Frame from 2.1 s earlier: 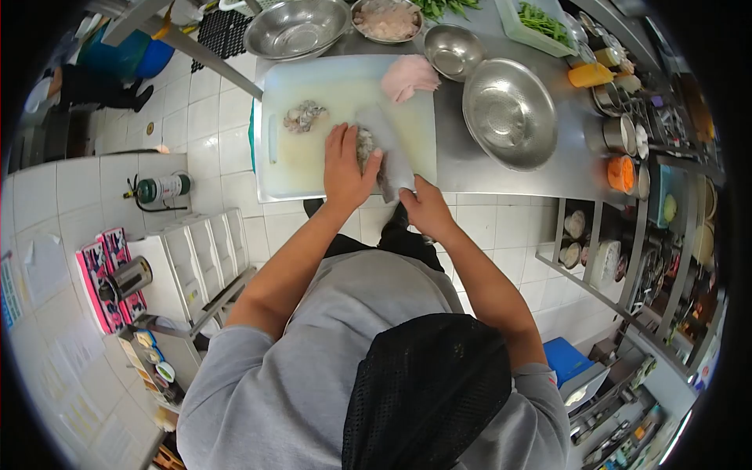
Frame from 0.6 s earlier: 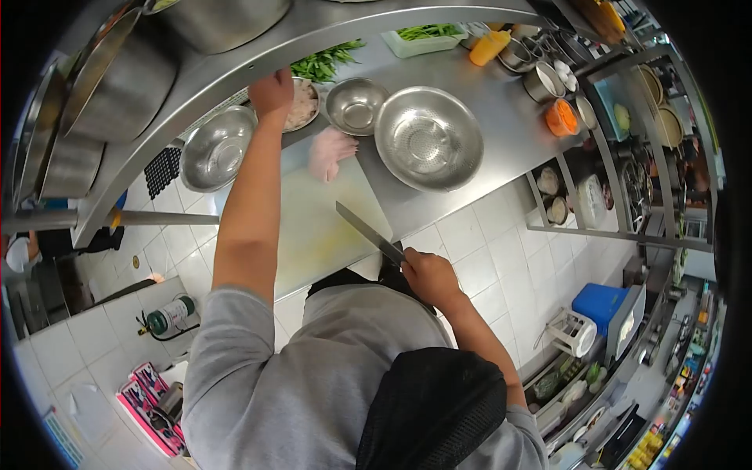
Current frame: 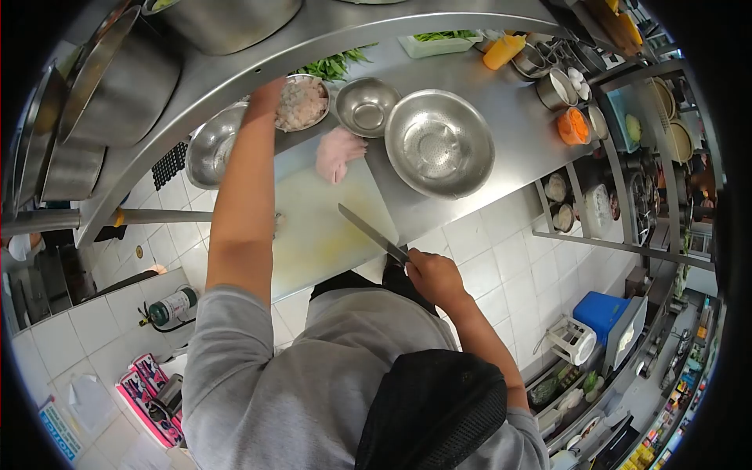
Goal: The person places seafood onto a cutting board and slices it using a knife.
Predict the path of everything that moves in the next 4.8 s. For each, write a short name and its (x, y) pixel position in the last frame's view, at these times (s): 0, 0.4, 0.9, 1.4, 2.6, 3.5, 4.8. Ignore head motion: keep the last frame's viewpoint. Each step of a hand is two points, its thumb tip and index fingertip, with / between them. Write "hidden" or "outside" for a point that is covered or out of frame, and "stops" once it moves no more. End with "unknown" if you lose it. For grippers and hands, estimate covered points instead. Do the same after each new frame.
steel cleaver: (377, 236) (378, 236) (375, 231) (365, 221) (366, 248) (364, 231) (335, 232)
portion of raw gray seafood: (269, 221) (269, 221) (269, 221) (273, 221) (330, 234) stops
left hand: (289, 48)/(283, 46) (267, 54)/(275, 51) (270, 129)/(271, 126) (274, 225)/(275, 215) (348, 259)/(326, 228) (309, 244)/(301, 236) (327, 243)/(324, 235)
right hand: (410, 262)/(415, 260) (412, 261)/(414, 256) (410, 255)/(412, 249) (395, 241)/(400, 230) (381, 262)/(389, 258) (393, 250)/(400, 244) (374, 252)/(371, 243)

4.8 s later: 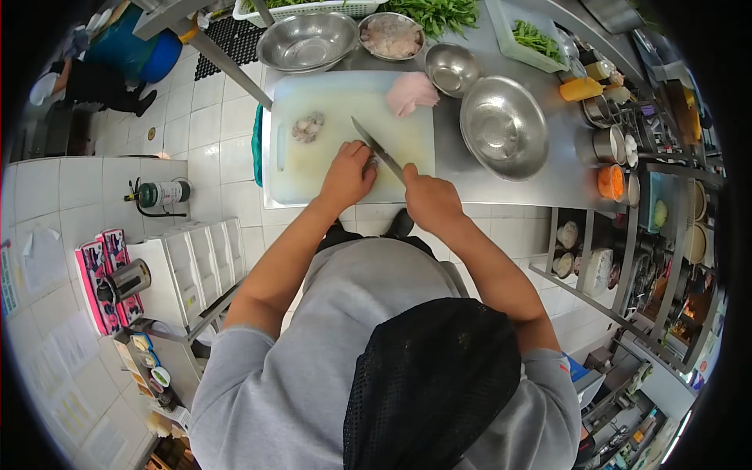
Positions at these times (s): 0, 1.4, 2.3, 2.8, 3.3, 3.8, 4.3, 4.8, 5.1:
steel cleaver: (384, 155) (372, 162) (383, 174) (380, 174) (378, 176) (375, 174) (391, 169) (398, 186) (434, 173)
portion of raw gray seafood: (370, 157) (369, 160) (371, 160) (371, 159) (370, 161) (369, 159) (373, 158) (381, 159) (386, 159)
left hand: (370, 164)/(370, 155) (365, 170)/(366, 162) (362, 172)/(363, 164) (360, 174)/(361, 166) (359, 176)/(359, 168) (356, 179)/(357, 170) (359, 175)/(354, 167) (398, 158)/(398, 130) (386, 151)/(384, 136)
right hand: (413, 190)/(415, 181) (405, 198)/(406, 189) (421, 204)/(419, 194) (417, 205)/(417, 196) (414, 205)/(415, 195) (409, 201)/(411, 192) (433, 192)/(433, 184) (438, 191)/(439, 188) (471, 205)/(478, 199)

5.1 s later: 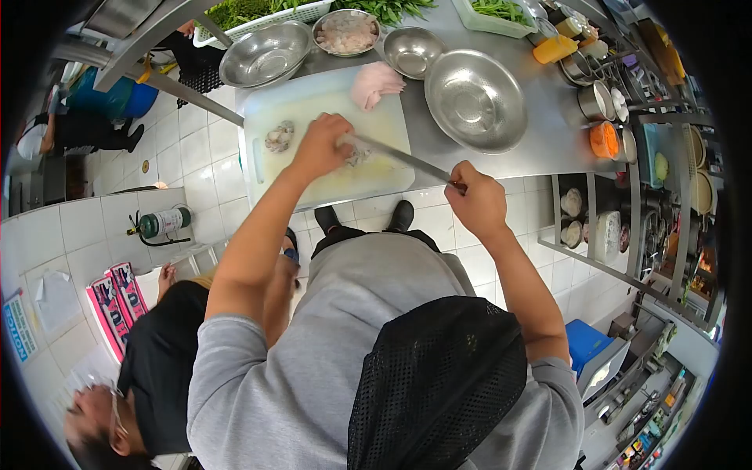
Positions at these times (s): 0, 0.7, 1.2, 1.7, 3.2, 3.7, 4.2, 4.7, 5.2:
steel cleaver: (405, 159) (438, 135) (410, 167) (391, 160) (363, 153) (362, 157) (358, 158) (354, 161) (357, 168)
left hand: (356, 146)/(353, 132) (394, 161)/(400, 154) (351, 168)/(358, 153) (354, 154)/(351, 144) (350, 155)/(351, 150) (347, 157)/(347, 151) (343, 159)/(344, 153) (340, 163)/(342, 156) (337, 166)/(338, 159)
right hand: (449, 185)/(456, 177) (453, 179)/(462, 174) (433, 195)/(438, 185) (415, 192)/(420, 182) (393, 195)/(397, 185) (388, 198)/(394, 186) stops

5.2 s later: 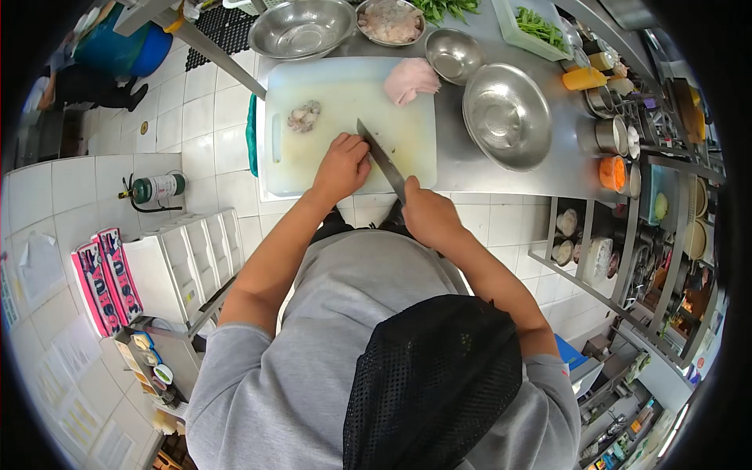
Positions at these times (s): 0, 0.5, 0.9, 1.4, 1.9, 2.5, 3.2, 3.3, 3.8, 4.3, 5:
steel cleaver: (385, 163) (395, 154) (375, 160) (376, 164) (372, 165) (366, 166) (409, 163) (410, 164) (421, 169) (420, 148) (399, 137)
portion of raw gray seafood: (375, 156) (365, 155) (381, 156) (383, 156) (381, 156) (378, 156) (381, 145) (380, 144) (373, 140) (381, 150) (318, 123)
left hand: (363, 157)/(366, 151) (361, 159)/(361, 142) (361, 161)/(363, 155) (357, 162)/(358, 156) (353, 165)/(352, 155) (350, 171)/(351, 160) (392, 144)/(380, 120) (407, 147)/(392, 117) (370, 131)/(362, 112) (388, 143)/(377, 125) (293, 102)/(307, 104)
right hand: (410, 202)/(415, 191) (423, 191)/(428, 183) (408, 199)/(411, 189) (412, 201)/(414, 191) (410, 195)/(412, 183) (407, 193)/(406, 184) (439, 175)/(435, 168) (439, 176)/(435, 168) (466, 185)/(470, 179) (428, 187)/(432, 180) (431, 183)/(438, 175)

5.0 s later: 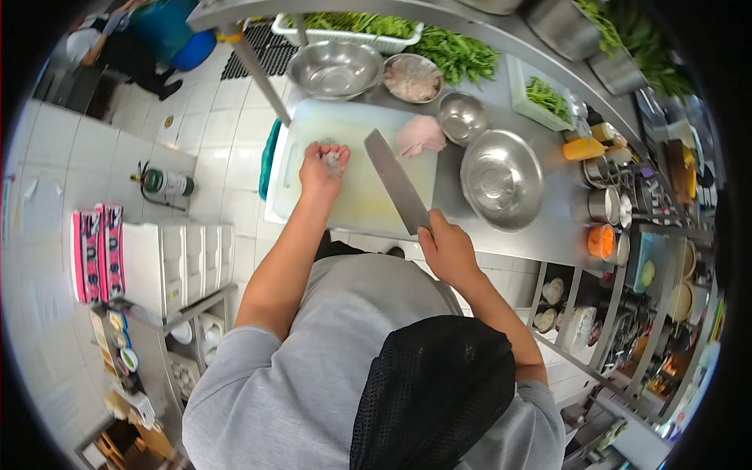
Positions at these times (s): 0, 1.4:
steel cleaver: (398, 184) (428, 208)
left hand: (313, 136)/(325, 140) (426, 42)/(432, 41)
right hand: (420, 230)/(428, 224) (433, 248)/(443, 246)

